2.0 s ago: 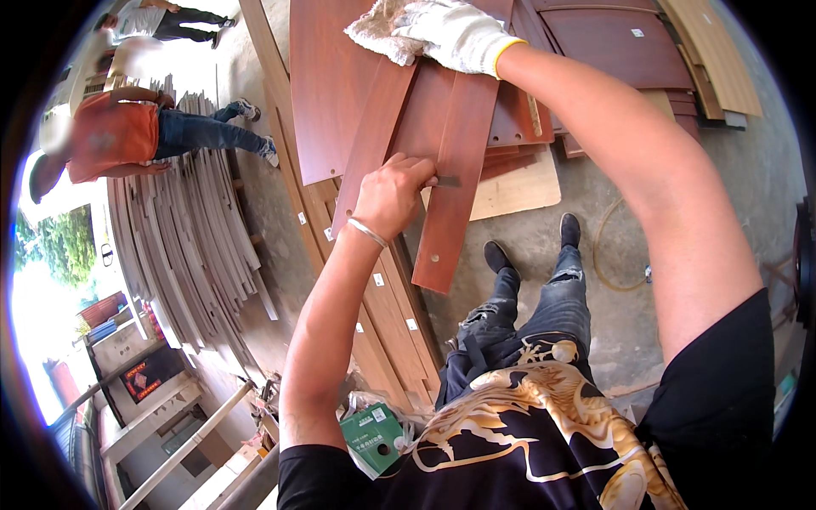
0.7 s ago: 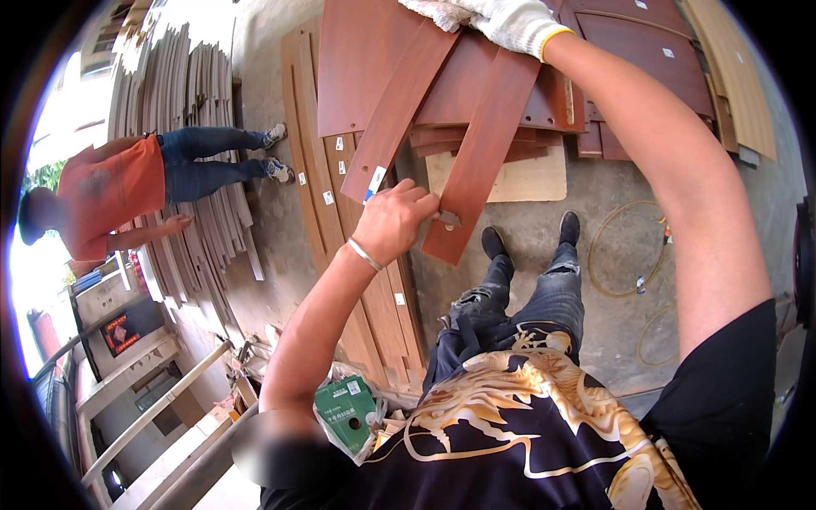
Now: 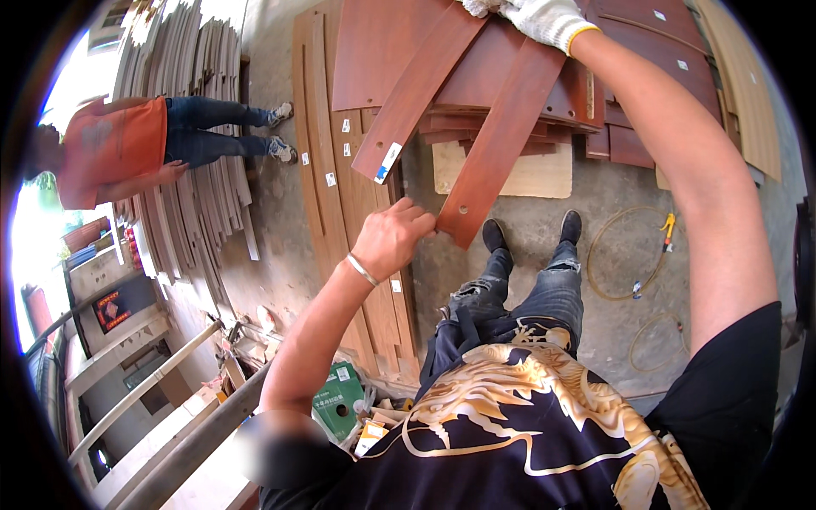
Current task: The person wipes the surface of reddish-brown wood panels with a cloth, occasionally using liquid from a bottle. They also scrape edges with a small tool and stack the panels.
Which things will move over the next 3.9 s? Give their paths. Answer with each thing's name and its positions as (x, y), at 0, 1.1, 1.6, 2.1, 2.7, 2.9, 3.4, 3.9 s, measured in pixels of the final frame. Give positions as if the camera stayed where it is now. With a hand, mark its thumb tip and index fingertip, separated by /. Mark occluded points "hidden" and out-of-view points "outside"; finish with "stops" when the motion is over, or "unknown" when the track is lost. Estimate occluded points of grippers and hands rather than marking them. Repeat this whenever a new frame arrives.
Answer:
stained white cloth: (479, 6) outside outside outside outside (658, 8) (555, 0) (541, 14)
narrow reddish-brown wood strip: (525, 89) (525, 89) (525, 89) (525, 89) (545, 38) (534, 43) (531, 43) (526, 54)
small metal scraper blade: (439, 227) (568, 152) hidden hidden hidden hidden hidden hidden
left hand: (419, 233)/(421, 233) (567, 159)/(570, 156) (572, 128)/(575, 125) (627, 177)/(618, 180) (573, 49)/(513, 14) (564, 63)/(513, 33) (470, 138)/(460, 140) (454, 146)/(453, 149)

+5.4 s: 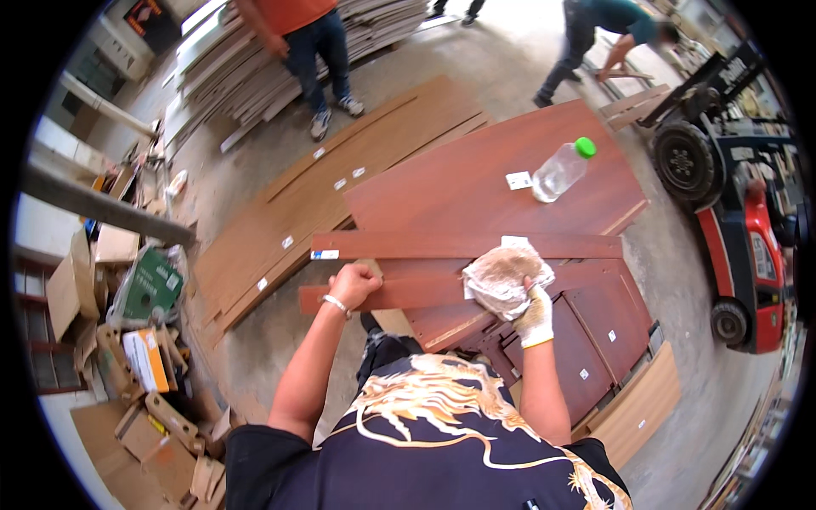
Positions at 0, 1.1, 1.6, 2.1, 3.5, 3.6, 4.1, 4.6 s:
stained white cloth: (505, 279) (512, 282) (580, 312) (597, 287) (585, 248) (589, 253) (555, 246) (412, 271)
clear plastic bottle with green cap: (562, 171) (562, 171) (562, 171) (575, 213) (545, 183) stops
left hand: (377, 282)/(372, 284) (373, 266)/(368, 274) (535, 197)/(524, 148) (552, 221)/(578, 195) (525, 205)/(521, 167) (535, 202)/(521, 162) (521, 271)/(506, 234) (522, 265)/(522, 237)
right hand: (526, 276)/(516, 266) (537, 285)/(524, 271) (593, 334)/(590, 307) (617, 306)/(605, 278) (621, 266)/(598, 236) (625, 272)/(604, 242) (599, 252)/(567, 228) (430, 302)/(404, 285)

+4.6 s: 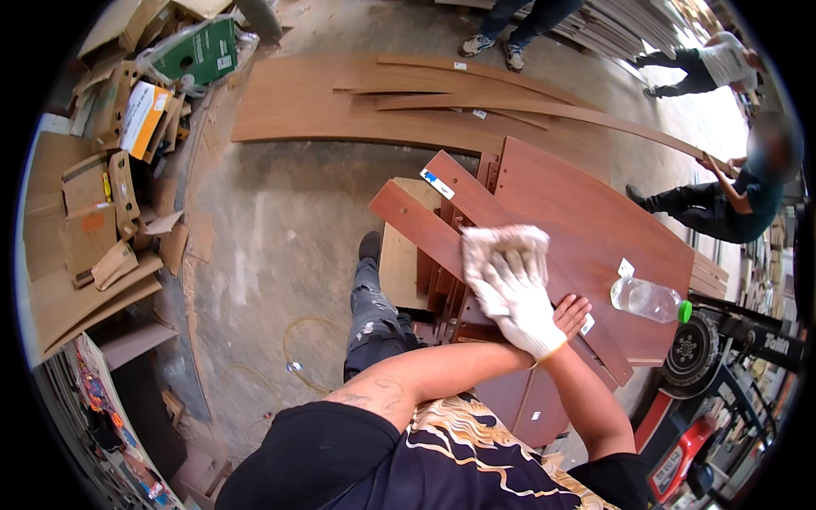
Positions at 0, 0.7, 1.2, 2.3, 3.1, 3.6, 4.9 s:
stained white cloth: (504, 259) (420, 211) (477, 285) (485, 211) (492, 277) (570, 301) (580, 326)
left hand: (561, 325)/(583, 307) (574, 347)/(590, 321) (574, 343)/(590, 318) (572, 350)/(591, 324) (555, 340)/(580, 316) (483, 365)/(508, 357) (444, 277)/(500, 230)
right hand: (491, 298)/(486, 264) (416, 244)/(407, 221) (488, 315)/(476, 288) (483, 247)/(479, 216) (497, 309)/(484, 285) (555, 322)/(559, 302) (587, 323)/(580, 314)

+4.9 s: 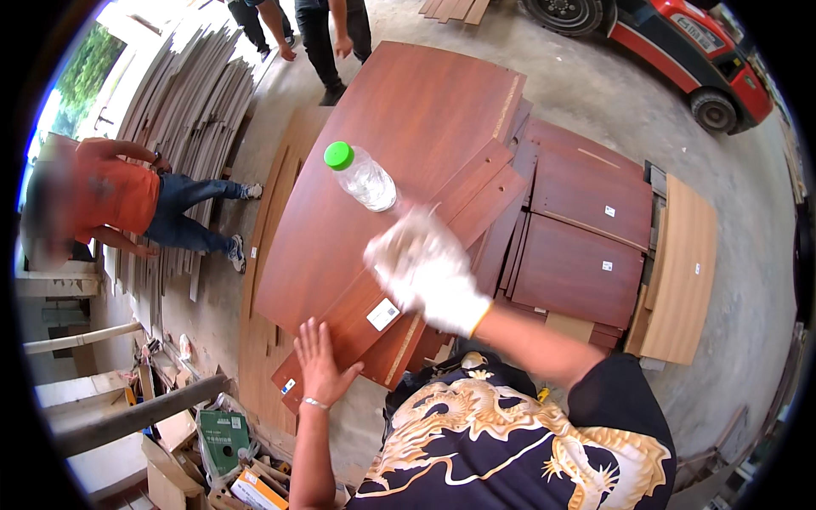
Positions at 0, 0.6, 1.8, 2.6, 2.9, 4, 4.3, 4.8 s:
stained white cloth: (408, 255) (560, 183) (603, 263) (555, 351) (551, 366) (515, 202) (508, 191) (483, 181)
clear plastic bottle with green cap: (362, 177) (362, 177) (362, 177) (362, 177) (362, 177) (423, 162) (418, 148) (387, 160)
left hand: (356, 369)/(319, 326) (381, 342)/(361, 310) (383, 316)/(370, 305) (383, 292)/(362, 264) (406, 327)/(380, 283) (407, 181)/(397, 144) (400, 158)/(413, 133) (382, 163)/(381, 160)
right hand: (401, 251)/(396, 253) (577, 195)/(576, 187) (632, 266)/(613, 247) (582, 359)/(566, 333) (577, 379)/(565, 350) (525, 231)/(520, 190) (537, 197)/(508, 181) (519, 182)/(480, 164)

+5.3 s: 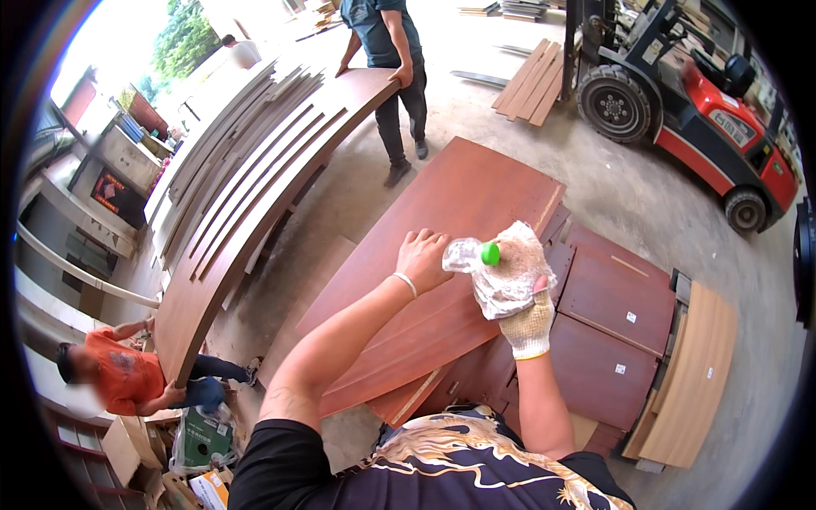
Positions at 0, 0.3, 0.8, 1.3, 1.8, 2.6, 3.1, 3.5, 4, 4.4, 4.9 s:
stained white cloth: (513, 270) (530, 296) (487, 325) (440, 317) (523, 264) (483, 314) (530, 305) (530, 307) (442, 351) (534, 317) (552, 317)
clear plastic bottle with green cap: (456, 256) (431, 233) stops
left hand: (449, 269)/(447, 237) (449, 245)/(428, 223) (386, 371)/(370, 347) (380, 374)/(366, 349) (381, 374)/(372, 349) (406, 353)/(390, 325) (407, 356)/(391, 330) (408, 357)/(391, 330) (403, 354)/(389, 326) (403, 350)/(388, 324) (408, 350)/(393, 324)
right hand: (548, 275)/(518, 255) (567, 306)/(546, 281) (477, 351)/(485, 332) (455, 308)/(457, 295) (515, 279)/(524, 262) (478, 330)/(488, 310) (522, 317)/(533, 297) (508, 317)/(518, 302) (451, 350)/(453, 332) (527, 326)/(533, 310) (535, 331)/(554, 310)

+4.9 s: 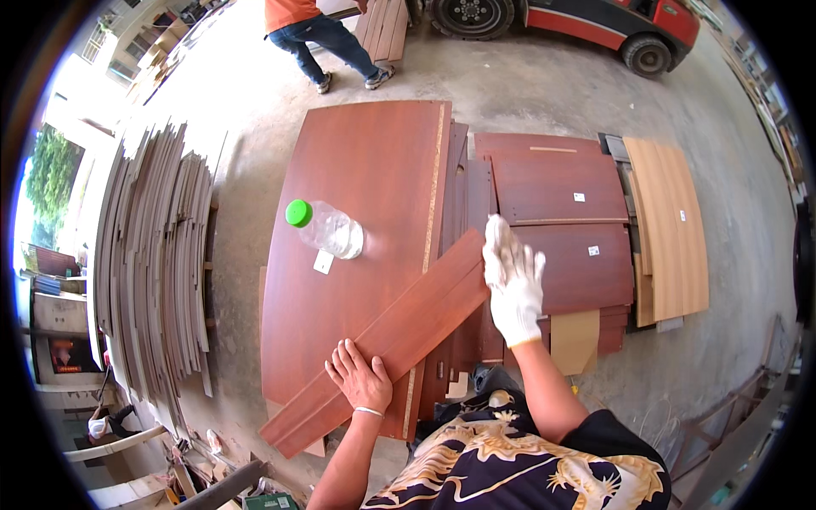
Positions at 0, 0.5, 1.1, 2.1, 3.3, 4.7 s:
stained white cloth: (501, 245) (501, 257) (486, 258) (452, 280) (366, 322) (414, 324)
left hand: (374, 354)/(344, 337) (375, 361)/(344, 344) (374, 361)/(344, 344) (382, 347)/(351, 329) (350, 430)/(310, 396) (342, 434)/(310, 398)
right hand: (491, 268)/(500, 237) (493, 280)/(498, 247) (458, 277)/(464, 252) (448, 306)/(441, 281) (368, 314)/(365, 313) (416, 323)/(393, 326)

